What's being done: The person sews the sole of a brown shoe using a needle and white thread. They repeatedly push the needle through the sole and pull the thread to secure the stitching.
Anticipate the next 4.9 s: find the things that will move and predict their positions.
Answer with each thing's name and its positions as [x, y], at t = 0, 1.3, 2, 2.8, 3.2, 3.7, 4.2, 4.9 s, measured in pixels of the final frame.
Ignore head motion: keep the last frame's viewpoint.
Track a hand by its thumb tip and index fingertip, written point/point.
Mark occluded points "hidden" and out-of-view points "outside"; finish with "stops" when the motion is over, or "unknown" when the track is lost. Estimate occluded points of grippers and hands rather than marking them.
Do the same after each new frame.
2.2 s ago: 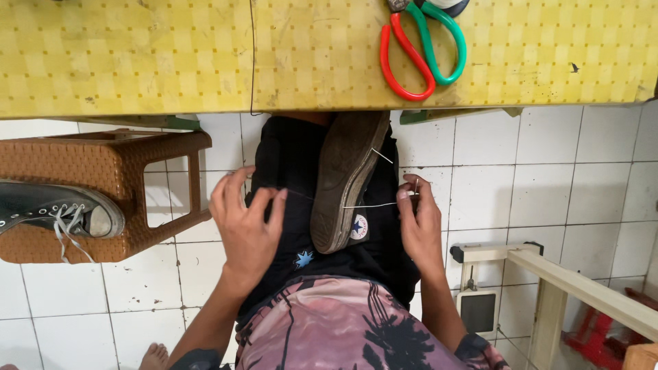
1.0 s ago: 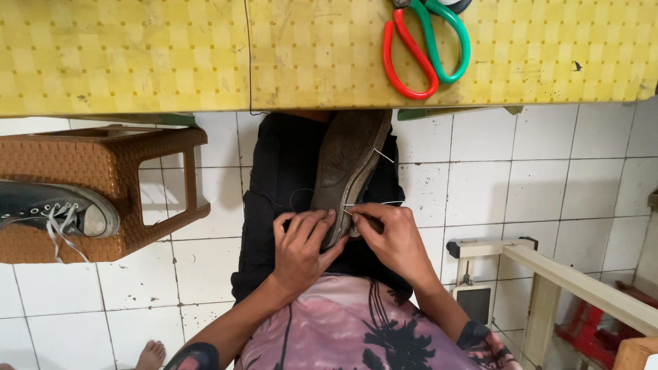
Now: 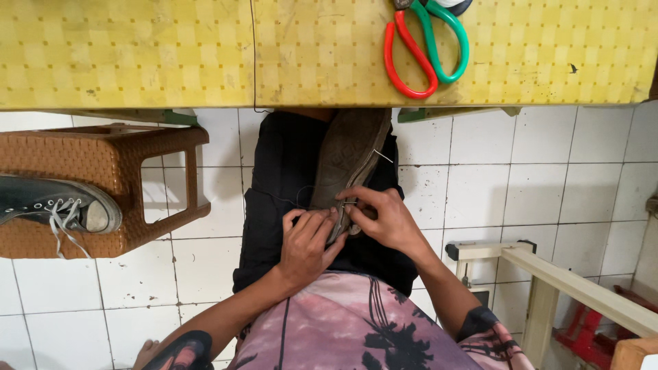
white thread: [352, 201] [352, 201] [352, 201] [352, 201] [328, 198] hidden hidden [378, 206]
left hand: [346, 229]/[337, 214] [348, 231]/[340, 213] [349, 232]/[336, 210] [351, 242]/[341, 216] [328, 195]/[325, 198] [334, 202]/[338, 199] [328, 218]/[334, 217] [353, 226]/[361, 189]
right hand: [350, 208]/[338, 197] [351, 211]/[351, 213] [355, 208]/[339, 193] [353, 208]/[342, 184] [359, 209]/[360, 207] [350, 210]/[353, 206] [348, 207]/[355, 214] [354, 206]/[371, 219]

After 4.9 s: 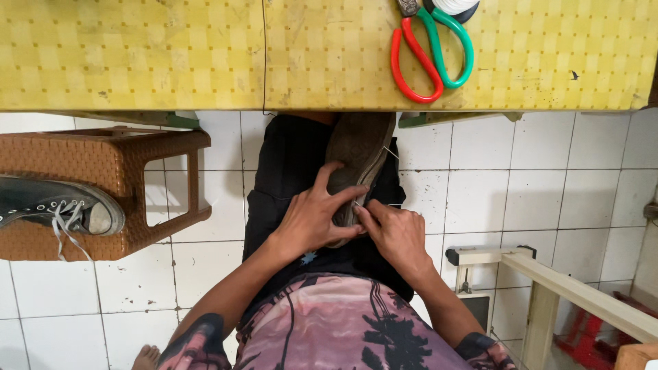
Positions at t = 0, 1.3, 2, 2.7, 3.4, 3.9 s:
sewing needle awl: [356, 207] [363, 208] [359, 210] [508, 216] hidden hidden
white thread: [391, 206] [359, 204] [382, 206] [391, 203] [360, 204] [376, 210]
left hand: [358, 229]/[366, 191] [343, 213]/[346, 210] [333, 207]/[344, 201] [333, 207]/[338, 200] [327, 205]/[333, 200] [264, 171]/[277, 162]
right hand: [358, 209]/[376, 221] [374, 205]/[366, 211] [365, 231]/[361, 217] [499, 210]/[512, 201] [337, 217]/[367, 209] [338, 216]/[365, 233]

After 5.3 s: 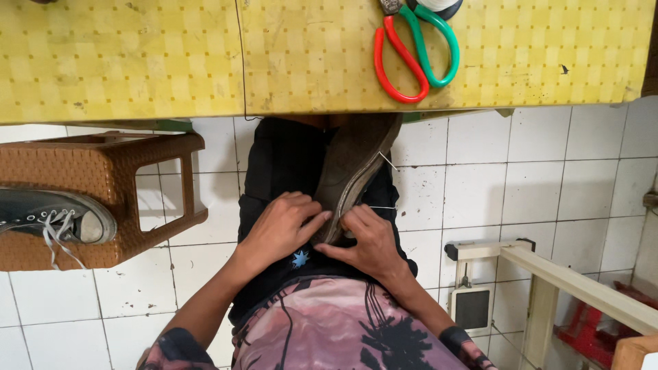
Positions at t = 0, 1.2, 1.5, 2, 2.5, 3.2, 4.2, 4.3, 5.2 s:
brown-soled sneaker: [353, 179] [341, 181] stops
white thread: [378, 208] [375, 205] [375, 205] [366, 189] [369, 200] stops
left hand: [329, 215]/[316, 221] [325, 215]/[326, 214] [321, 222]/[326, 220] [306, 208]/[308, 226] [264, 184]/[247, 179] [341, 240]/[328, 220] [339, 240]/[329, 222] stops
right hand: [313, 245]/[346, 233] [318, 256]/[349, 233] [320, 253]/[348, 229] [365, 215]/[379, 200] [393, 201]/[388, 177] [352, 222]/[341, 215] [351, 221]/[340, 216] [352, 223]/[340, 218] [348, 218]/[329, 202]

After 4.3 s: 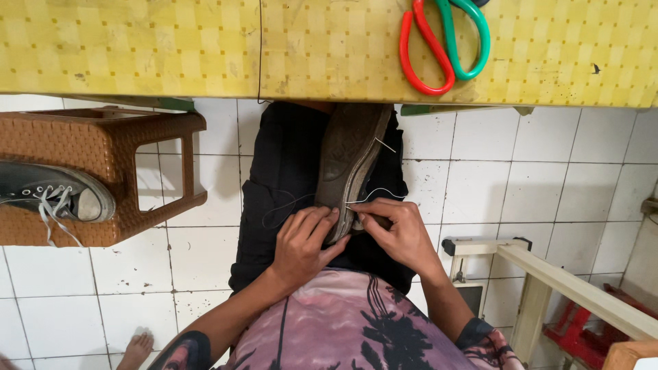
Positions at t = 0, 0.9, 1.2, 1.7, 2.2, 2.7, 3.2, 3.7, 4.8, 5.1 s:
white thread: [377, 190] [377, 190] [377, 190] [377, 190] [377, 190] [377, 190] [377, 190] [377, 190] [389, 203] [386, 203]
left hand: [347, 233]/[337, 214] [348, 232]/[341, 216] [348, 234]/[340, 218] [348, 234]/[342, 218] [349, 233]/[344, 218] [349, 233]/[345, 223] [348, 232]/[343, 221] [349, 232]/[345, 219] [338, 219]/[343, 208] [343, 216]/[346, 203]
right hand: [362, 217]/[350, 211] [358, 211]/[339, 194] [350, 206]/[333, 194] [356, 212]/[349, 191] [350, 213]/[356, 215] [357, 216]/[342, 202] [352, 216]/[345, 206] [354, 211]/[344, 201] [354, 213]/[358, 218] [353, 211]/[360, 220]

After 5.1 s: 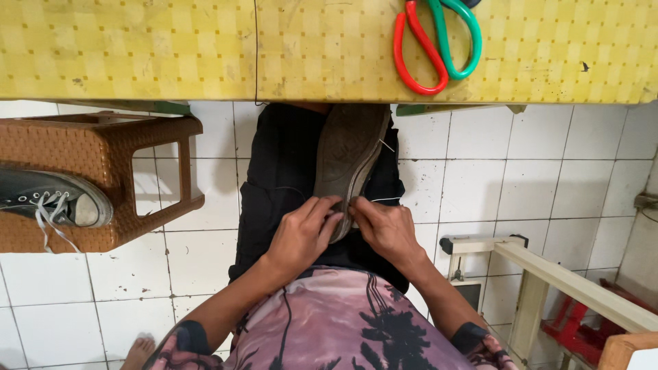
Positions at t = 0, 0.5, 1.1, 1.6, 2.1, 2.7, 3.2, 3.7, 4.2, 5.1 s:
sewing needle awl: [349, 208] [365, 209] [375, 210] [369, 211] [357, 206] [437, 219] [437, 208] hidden hidden hidden
white thread: [383, 200] [378, 204] [363, 208] [367, 207] [386, 206] [379, 207] [374, 210] [356, 209] [356, 214] [394, 211]
left hand: [341, 215]/[343, 201] [354, 228]/[355, 195] [336, 210]/[342, 199] [336, 214]/[343, 211] [331, 206]/[339, 202] [329, 204]/[337, 197] [321, 207]/[330, 197] [317, 198]/[325, 197] [259, 183]/[267, 197] [334, 207]/[340, 202]
right hand: [351, 209]/[358, 219] [370, 213]/[381, 217] [389, 210]/[382, 213] [378, 210]/[371, 215] [358, 211]/[357, 203] [430, 226]/[433, 231] [431, 198]/[429, 183] [334, 221]/[360, 221] [336, 227]/[360, 235] [327, 243]/[354, 224]

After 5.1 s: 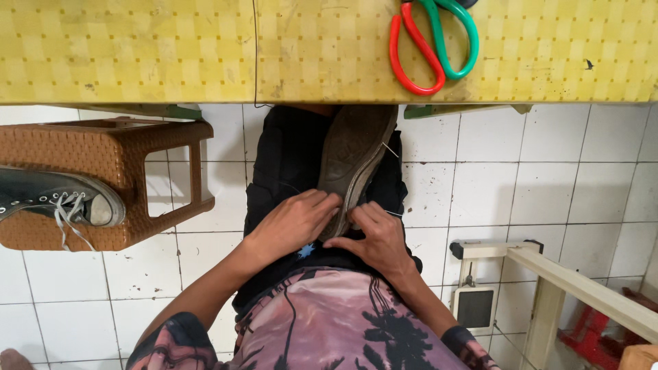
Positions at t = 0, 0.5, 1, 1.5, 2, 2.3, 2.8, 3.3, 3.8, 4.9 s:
white thread: [389, 213] [388, 211] [351, 211] [374, 207] [369, 190] stops
left hand: [332, 208]/[338, 204] [334, 210]/[336, 209] [335, 209]/[332, 208] [308, 199]/[300, 189] [345, 233]/[334, 212] [345, 232]/[335, 217] stops
right hand: [326, 245]/[353, 226] [324, 246]/[355, 218] [336, 246]/[354, 214] [394, 196]/[405, 191] [350, 220]/[345, 212] [357, 219]/[349, 212] [358, 217]/[347, 210] [355, 216]/[345, 203] [349, 214]/[337, 197] [347, 215]/[333, 204]

